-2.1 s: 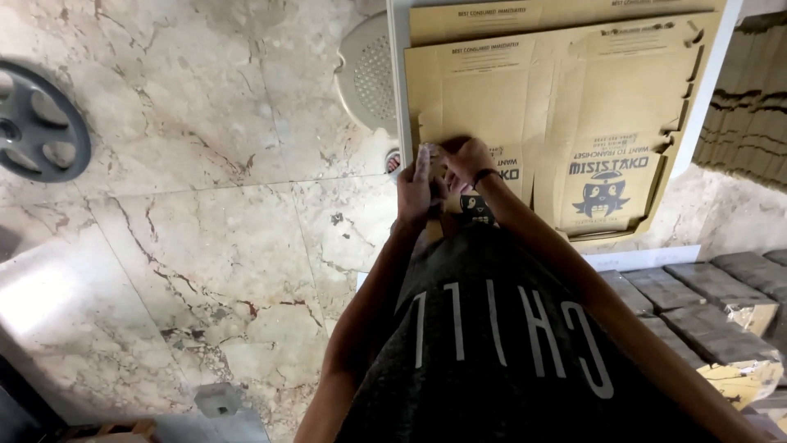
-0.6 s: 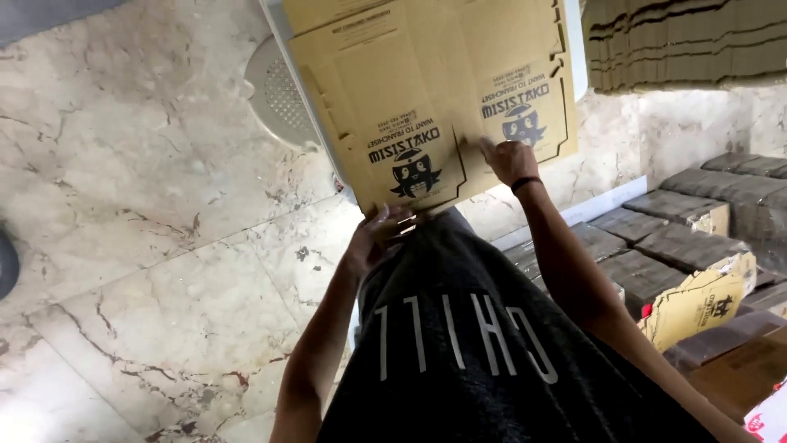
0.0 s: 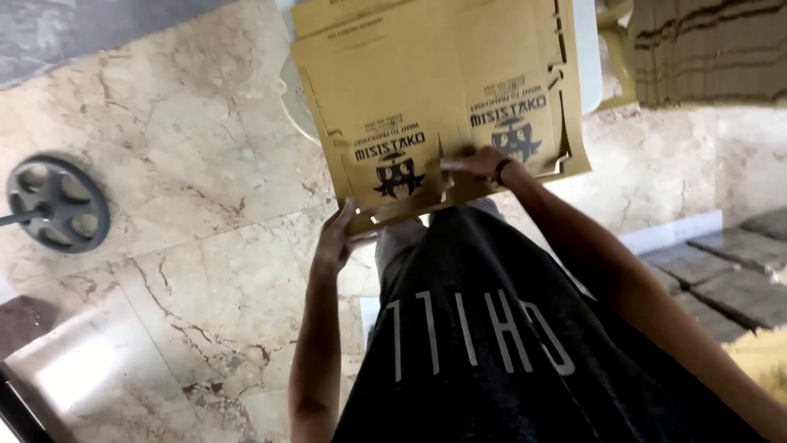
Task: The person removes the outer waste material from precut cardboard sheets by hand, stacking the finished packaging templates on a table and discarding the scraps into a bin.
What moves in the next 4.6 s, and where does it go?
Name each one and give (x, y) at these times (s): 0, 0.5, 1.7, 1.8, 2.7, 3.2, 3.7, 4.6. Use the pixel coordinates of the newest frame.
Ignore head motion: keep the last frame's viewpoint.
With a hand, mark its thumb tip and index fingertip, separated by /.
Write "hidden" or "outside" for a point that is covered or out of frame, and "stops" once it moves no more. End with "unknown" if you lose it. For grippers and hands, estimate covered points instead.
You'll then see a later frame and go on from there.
precut printed cardboard sheets: (437, 111) (440, 101) (438, 92) (439, 86) (440, 86) (443, 71) (436, 73) (442, 99)
left hand: (348, 199)/(355, 202) (434, 151)/(421, 93) (408, 106)/(391, 41) (410, 107)/(392, 41) (403, 119)/(398, 54) (408, 119)/(398, 61) (405, 117)/(398, 62) (452, 116)/(434, 124)
right hand: (445, 163)/(471, 170) (436, 178)/(470, 171) (430, 125)/(427, 146) (429, 123)/(426, 146) (440, 111)/(435, 133) (448, 107)/(444, 130) (438, 120)/(433, 135) (472, 198)/(483, 184)

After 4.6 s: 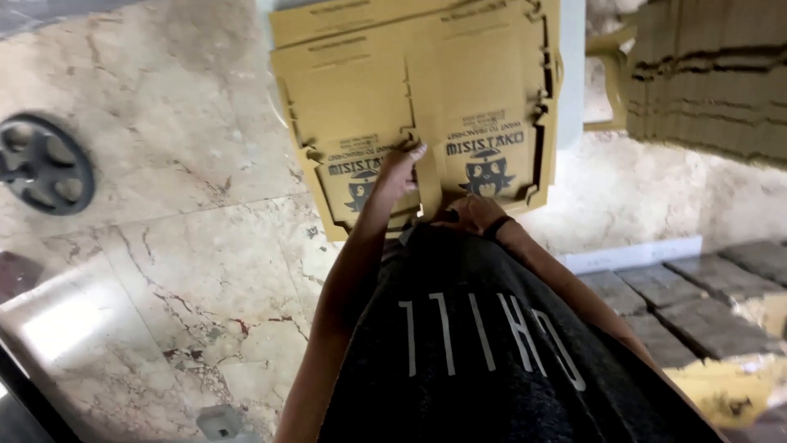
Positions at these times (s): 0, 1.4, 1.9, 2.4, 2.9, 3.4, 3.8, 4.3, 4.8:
left hand: (425, 142)/(410, 144) (421, 143)/(415, 154) (423, 142)/(416, 154) (429, 147)/(432, 156) (424, 130)/(422, 139) (422, 139)/(435, 158) (431, 141)/(443, 154) (420, 132)/(437, 145) (429, 120)/(434, 127)
right hand: (437, 226)/(452, 210) (558, 207)/(576, 205) (538, 226)/(558, 220) (556, 199)/(569, 204) (447, 137)/(465, 163) (427, 137)/(453, 156) (403, 130)/(442, 138) (415, 133)/(444, 137) (427, 118)/(439, 115)

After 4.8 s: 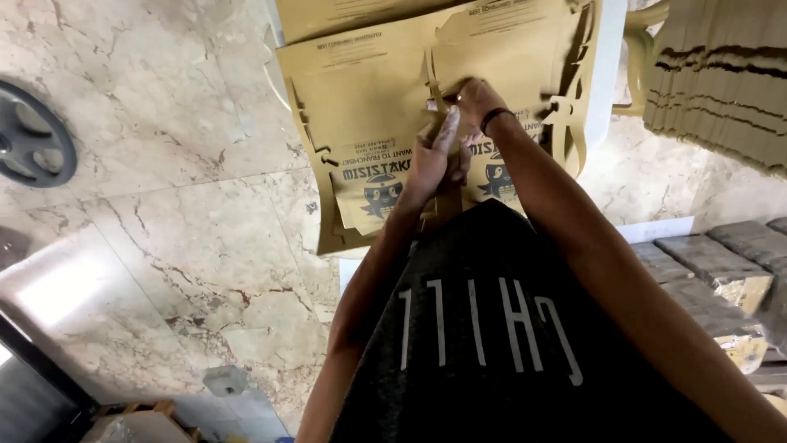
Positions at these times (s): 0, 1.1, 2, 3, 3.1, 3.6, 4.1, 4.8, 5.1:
left hand: (462, 126)/(464, 130) (468, 177)/(448, 169) (451, 194)/(453, 173) (454, 200)/(441, 203) (453, 203)/(440, 202) (442, 246)/(433, 222) (444, 240)/(437, 218) (431, 221)/(429, 192) (461, 123)/(458, 90)
right hand: (446, 106)/(459, 102) (540, 168)/(569, 152) (555, 167)/(576, 156) (578, 170)/(611, 148) (574, 177)/(602, 158) (568, 188)/(577, 188) (595, 195)/(605, 196) (565, 172)/(576, 175) (568, 161)/(574, 161)

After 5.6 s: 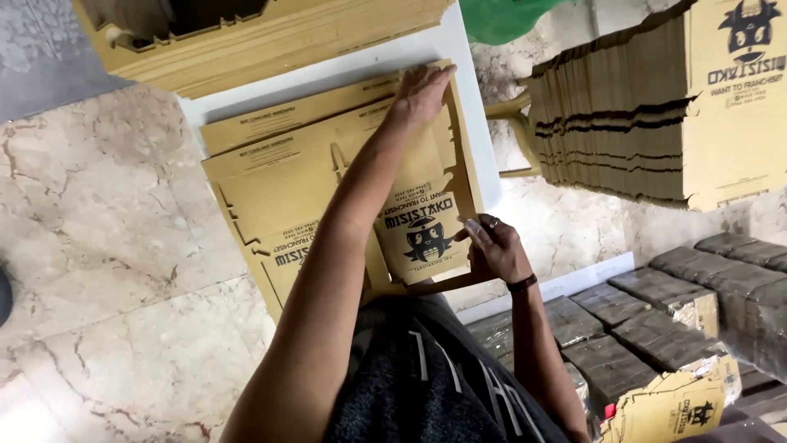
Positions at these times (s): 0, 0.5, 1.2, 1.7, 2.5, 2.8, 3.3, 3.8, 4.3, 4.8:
precut printed cardboard sheets: (347, 203) (349, 197) (349, 202) (356, 204) (339, 259) (353, 265) (369, 226) (355, 207) (342, 192) (352, 191)
left hand: (423, 96)/(452, 67) (428, 103)/(437, 89) (392, 95)/(441, 46) (263, 165)/(247, 137) (260, 329)/(256, 313) (324, 356)/(323, 339) (447, 290)/(449, 279) (262, 307)/(232, 313) (359, 264)/(338, 239) (456, 239)/(438, 193)
right hand: (469, 227)/(457, 220) (473, 232)/(459, 226) (479, 235)/(478, 228) (441, 270)/(435, 267) (401, 294)/(411, 279) (413, 255)/(423, 234) (501, 256)/(502, 246) (461, 262)/(466, 252) (464, 259)/(471, 247) (472, 253)/(473, 258)

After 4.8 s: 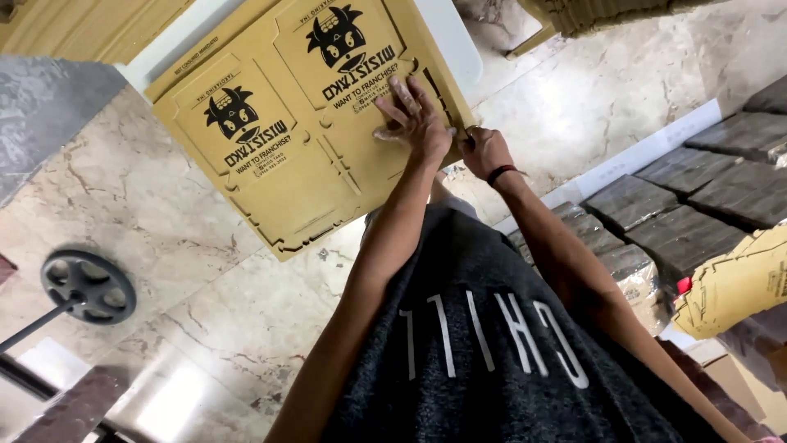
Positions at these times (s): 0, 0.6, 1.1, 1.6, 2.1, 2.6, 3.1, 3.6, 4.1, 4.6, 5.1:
precut printed cardboard sheets: (314, 111) (315, 115) (316, 115) (317, 111) (322, 109) (321, 111) (322, 129) (327, 131) (335, 143) (337, 141) (332, 134)
left hand: (444, 133)/(407, 83) (426, 144)/(408, 86) (447, 144)/(421, 90) (434, 147)/(419, 84) (433, 148)/(423, 83) (435, 141)/(427, 90) (379, 157)/(422, 154) (381, 170)/(421, 154) (377, 168)/(428, 155) (368, 163)/(419, 146) (376, 172)/(419, 143)
right hand: (466, 143)/(469, 149) (462, 146)/(459, 142) (463, 140)/(475, 135) (450, 136)/(470, 157) (449, 131)/(461, 153) (466, 123)/(458, 158) (406, 166)/(406, 192) (384, 188)/(386, 197) (381, 202)/(380, 213) (385, 185)/(386, 208) (381, 180)/(386, 209)

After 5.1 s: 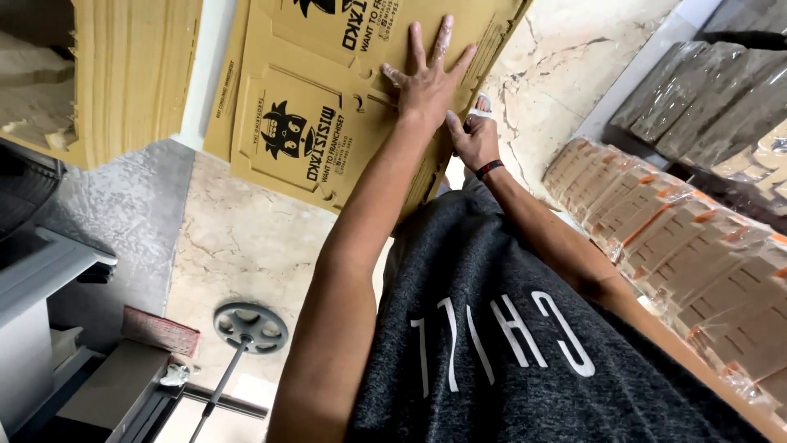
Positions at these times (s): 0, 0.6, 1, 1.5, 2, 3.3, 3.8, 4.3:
precut printed cardboard sheets: (375, 84) (371, 78) (369, 73) (366, 73) (370, 45) (374, 62) (352, 96) (335, 108)
left hand: (439, 100)/(474, 39) (427, 78)/(463, 21) (428, 75)/(462, 3) (442, 71)/(455, 1) (502, 38)/outside outside (368, 23)/(396, 46) (364, 53)/(395, 76)
right hand: (448, 106)/(467, 136) (449, 101)/(457, 124) (453, 99)/(461, 121) (468, 77)/(470, 105) outside outside outside outside/(511, 19)

